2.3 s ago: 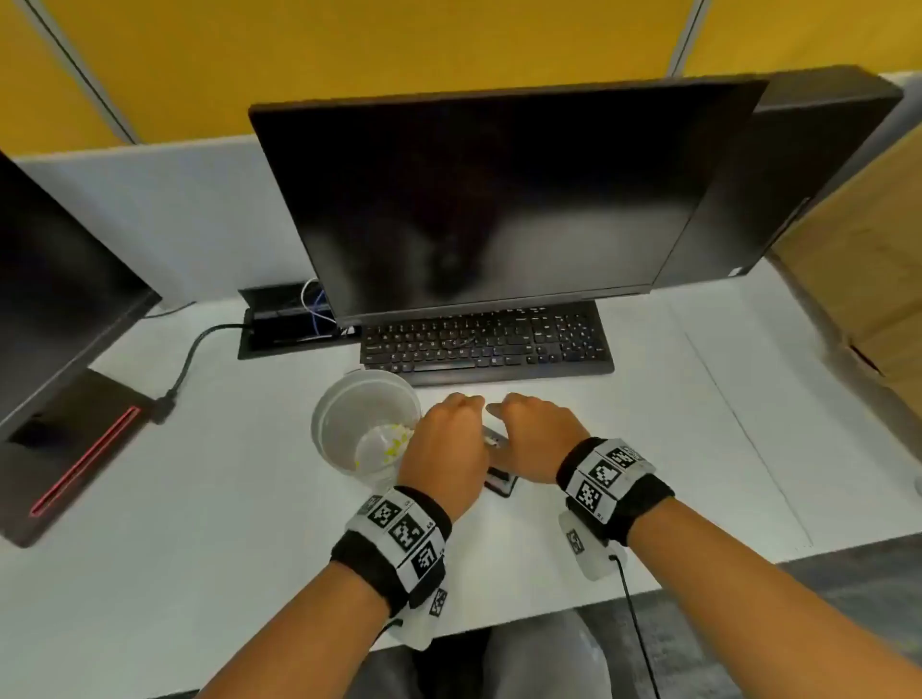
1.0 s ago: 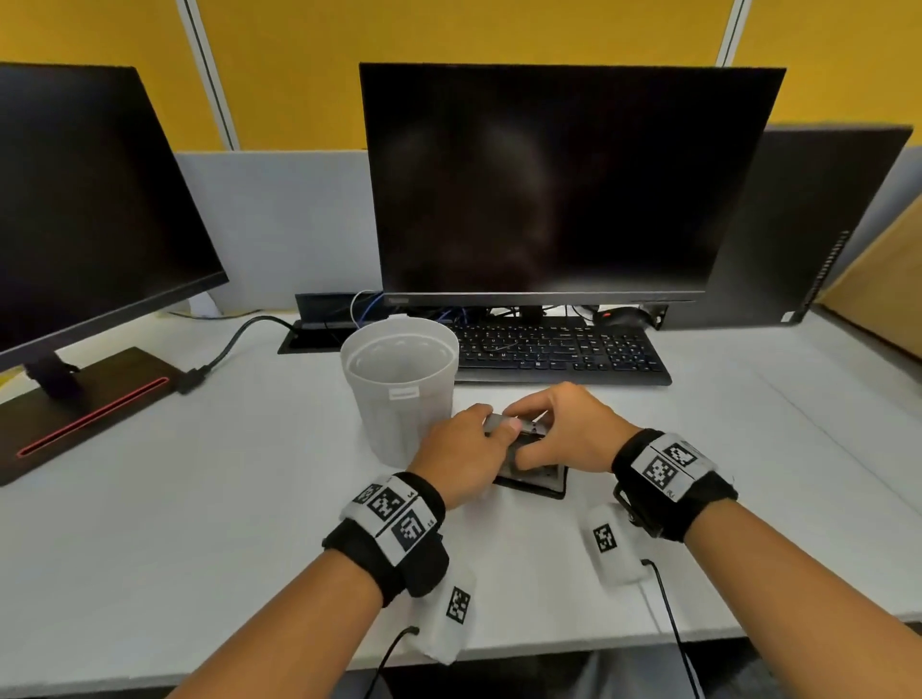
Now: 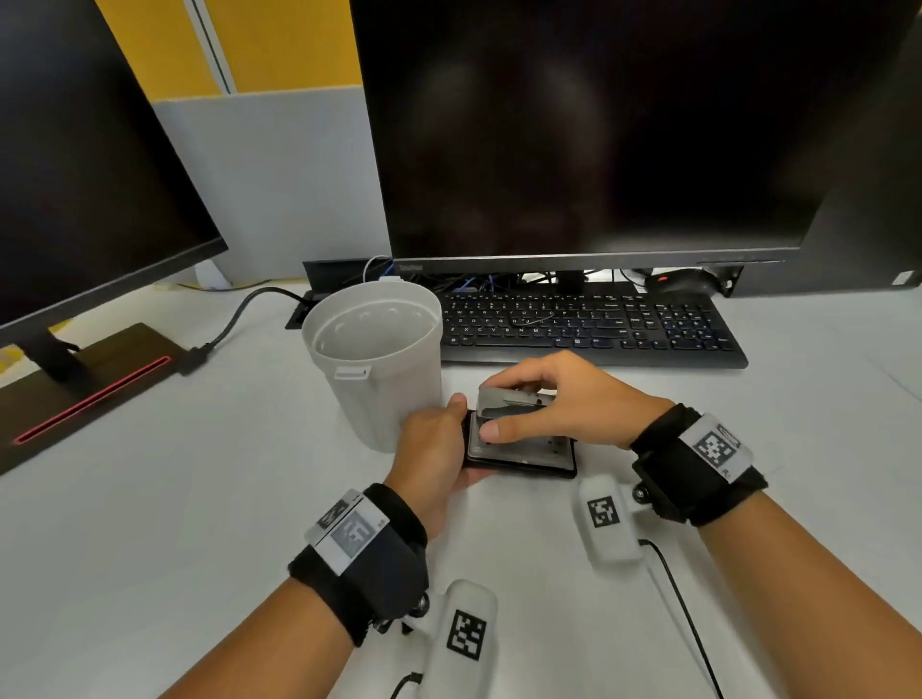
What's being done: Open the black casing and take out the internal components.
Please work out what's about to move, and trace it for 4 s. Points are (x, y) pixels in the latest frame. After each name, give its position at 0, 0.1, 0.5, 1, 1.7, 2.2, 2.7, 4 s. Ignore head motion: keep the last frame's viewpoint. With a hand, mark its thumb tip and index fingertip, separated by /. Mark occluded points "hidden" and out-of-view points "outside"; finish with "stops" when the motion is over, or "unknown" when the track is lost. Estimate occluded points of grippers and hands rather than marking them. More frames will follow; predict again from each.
grey metal hole punch body: (516, 425) (516, 426) (521, 437) (520, 441) (517, 438) (519, 435) (521, 419) (539, 393)
black plastic hole punch tray: (519, 463) (515, 466) (513, 471) (515, 474) (514, 471) (515, 469) (514, 456) (505, 484)
pile of yellow and white paper dots: hidden hidden hidden hidden (475, 463) (489, 463) (498, 452) (493, 481)
left hand: (457, 397)/(493, 410) (461, 405)/(494, 414) (462, 428)/(494, 426) (461, 429)/(488, 426) (459, 431)/(487, 429) (464, 433)/(494, 431) (463, 429)/(485, 431) (455, 445)/(471, 459)
right hand: (484, 427)/(477, 403) (485, 434)/(477, 406) (484, 442)/(478, 420) (488, 450)/(479, 420) (493, 441)/(485, 412) (494, 431)/(487, 404) (507, 406)/(493, 376) (518, 375)/(521, 338)

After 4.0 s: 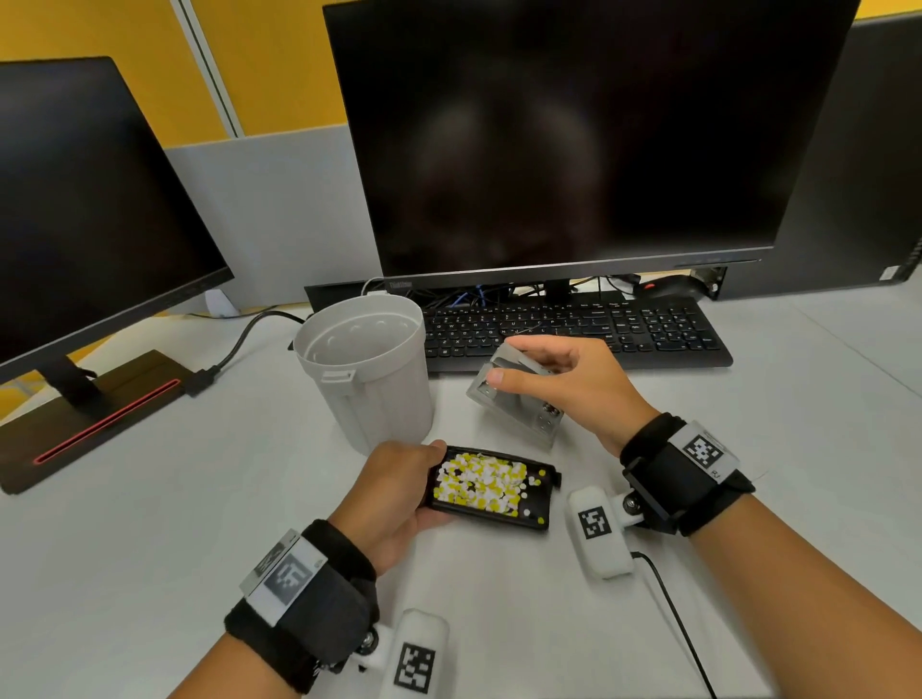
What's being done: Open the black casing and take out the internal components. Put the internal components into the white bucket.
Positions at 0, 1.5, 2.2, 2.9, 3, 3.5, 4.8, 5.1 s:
grey metal hole punch body: (517, 392) (497, 440) stops
black plastic hole punch tray: (493, 486) (337, 315) (334, 326) (361, 334) stops
pile of yellow and white paper dots: (481, 483) (325, 312) (324, 324) (356, 332) (359, 333) (358, 337) stops
left hand: (442, 448)/(459, 462) (274, 286)/(295, 294) (285, 273)/(292, 293) (325, 278)/(332, 299) (326, 277)/(330, 298) (326, 281)/(331, 296) (334, 268)/(341, 296) (334, 271)/(342, 302)
right hand: (498, 377)/(502, 342) (377, 358)/(417, 273) (359, 364)/(404, 286) (368, 371)/(408, 292) stops

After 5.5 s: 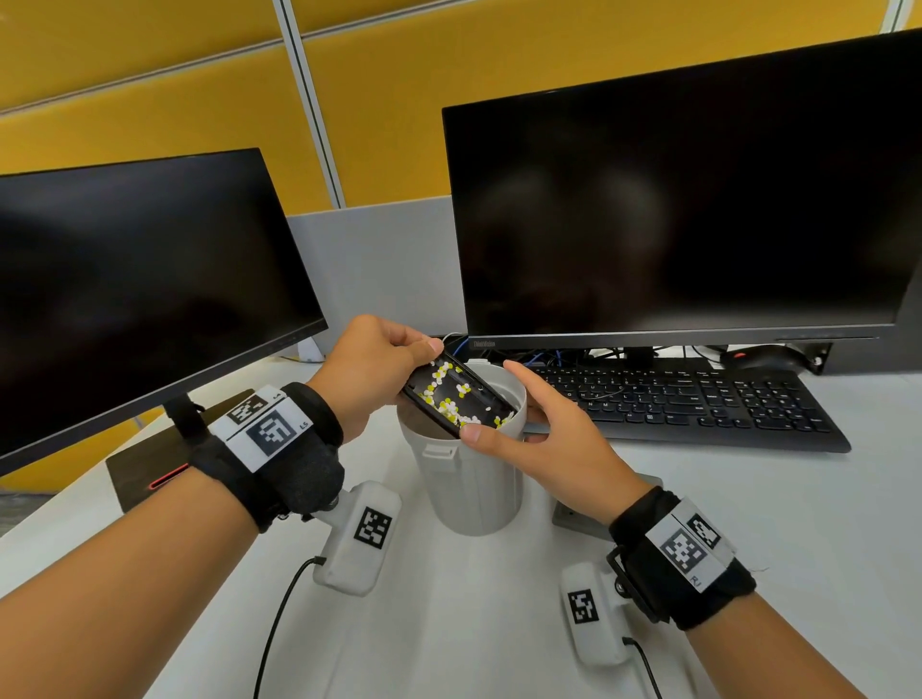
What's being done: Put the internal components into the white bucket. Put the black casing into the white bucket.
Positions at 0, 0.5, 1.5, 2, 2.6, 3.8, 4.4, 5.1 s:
black plastic hole punch tray: (457, 395) (456, 400) (459, 402) (460, 401) (460, 404) (493, 395) stops
left hand: (441, 341)/(440, 356) (450, 351)/(454, 357) (462, 359)/(470, 357) (460, 358)/(470, 357) (467, 361)/(478, 358) (468, 408)/(488, 367) (462, 402)/(482, 384) (465, 395)/(479, 370)
right hand: (474, 434)/(495, 356) (472, 435)/(497, 354) (470, 434)/(493, 366) (468, 433)/(487, 359) (471, 435)/(489, 359) (514, 385)/(517, 354) stops

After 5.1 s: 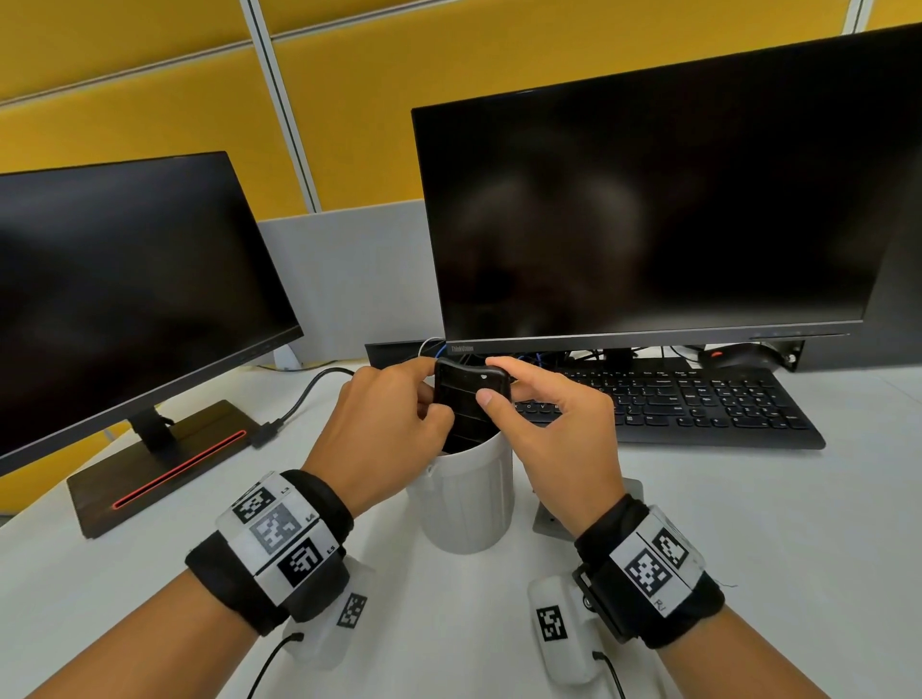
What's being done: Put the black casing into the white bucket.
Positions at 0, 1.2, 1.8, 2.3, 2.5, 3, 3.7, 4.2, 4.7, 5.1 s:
black plastic hole punch tray: (468, 404) (462, 409) (463, 409) (456, 408) (446, 411) (450, 417) (439, 409) (443, 397) stops
left hand: (439, 403)/(455, 375) (461, 379)/(476, 362) (463, 382)/(481, 365) (428, 392)/(457, 373) (419, 400)/(452, 388) (428, 410)/(456, 394) (419, 383)/(443, 367) (435, 372)/(437, 346) (430, 384)/(435, 362) (431, 386)/(436, 368)
right hand: (489, 393)/(493, 352) (484, 403)/(478, 365) (483, 405)/(478, 368) (484, 404)/(478, 360) (483, 404)/(481, 354) (483, 410)/(476, 362) (483, 407)/(478, 353) (483, 409)/(470, 366) stops

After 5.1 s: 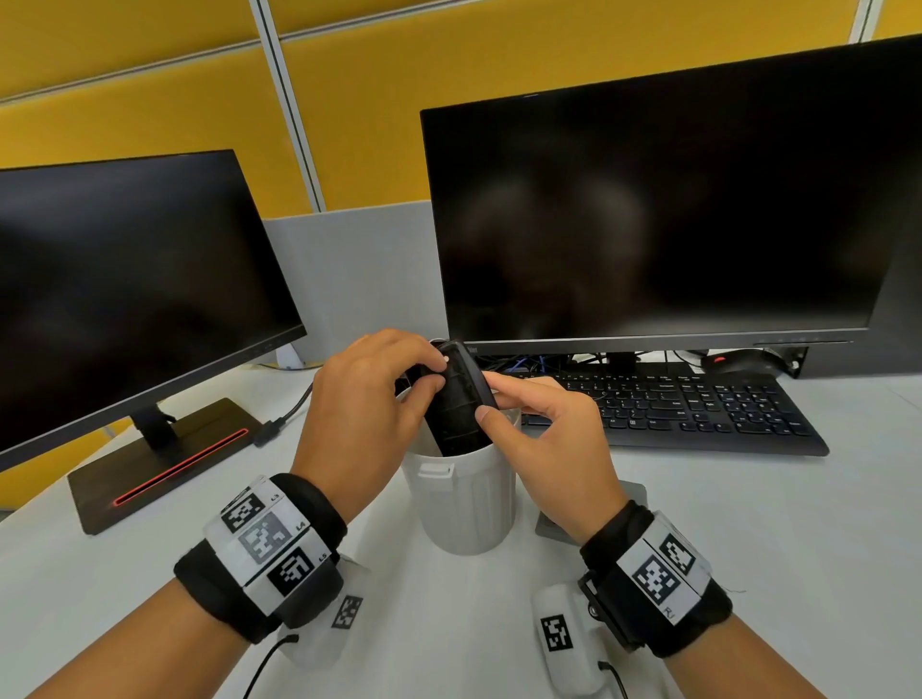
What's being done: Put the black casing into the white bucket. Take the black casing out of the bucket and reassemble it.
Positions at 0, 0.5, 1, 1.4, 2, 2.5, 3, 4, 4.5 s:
grey metal hole punch body: (576, 519) (576, 519) (576, 519) (576, 519) (576, 519) (576, 519) (576, 519) (576, 519) (611, 516)
black plastic hole punch tray: (454, 398) (456, 399) (456, 401) (451, 400) (455, 400) (450, 400) (451, 388) (614, 408) (700, 481)
left hand: (436, 387)/(441, 369) (437, 389)/(446, 371) (436, 393)/(440, 369) (439, 394)/(441, 379) (427, 398)/(429, 373) (438, 391)/(432, 351) (420, 378)/(445, 368) (573, 399)/(581, 366) (624, 586)/(602, 494)
right hand: (484, 409)/(480, 365) (485, 413)/(477, 369) (483, 411)/(477, 364) (481, 414)/(471, 373) (482, 408)/(468, 366) (482, 412)/(467, 371) (484, 405)/(478, 360) (604, 475)/(635, 379) (699, 530)/(715, 473)

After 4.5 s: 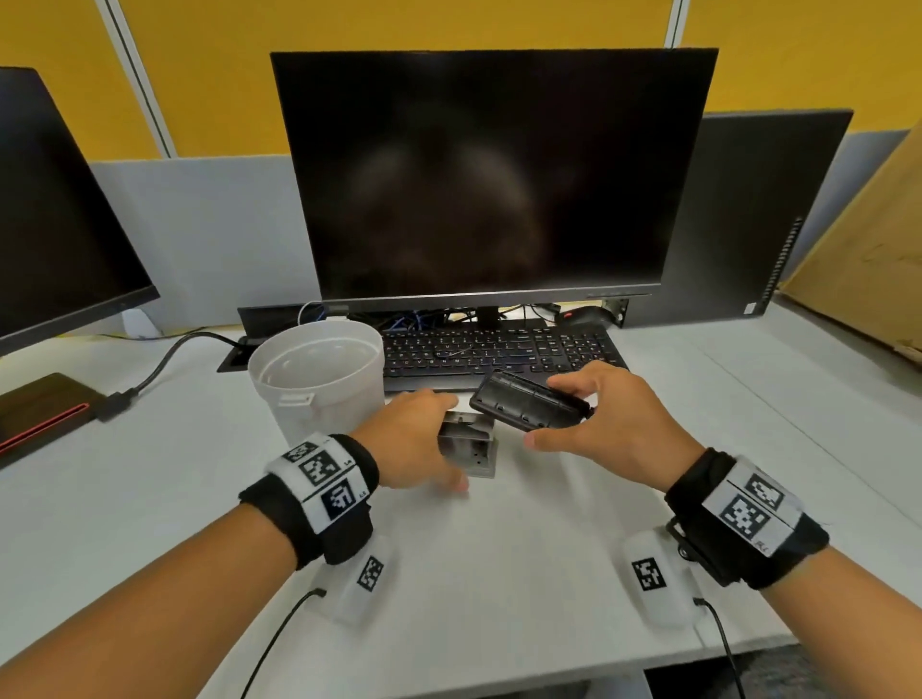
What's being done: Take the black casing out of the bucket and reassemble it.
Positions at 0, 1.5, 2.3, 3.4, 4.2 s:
black plastic hole punch tray: (529, 402) (461, 494) (467, 464) (458, 461) (457, 468)
left hand: (471, 494)/(460, 425) (468, 490)/(462, 443) (448, 443)/(433, 426) (430, 394)/(443, 412) (441, 391)/(437, 415)
right hand: (524, 439)/(541, 396) (492, 506)/(480, 470) (493, 449)/(481, 420) (479, 463)/(466, 421) (456, 416)/(461, 437)

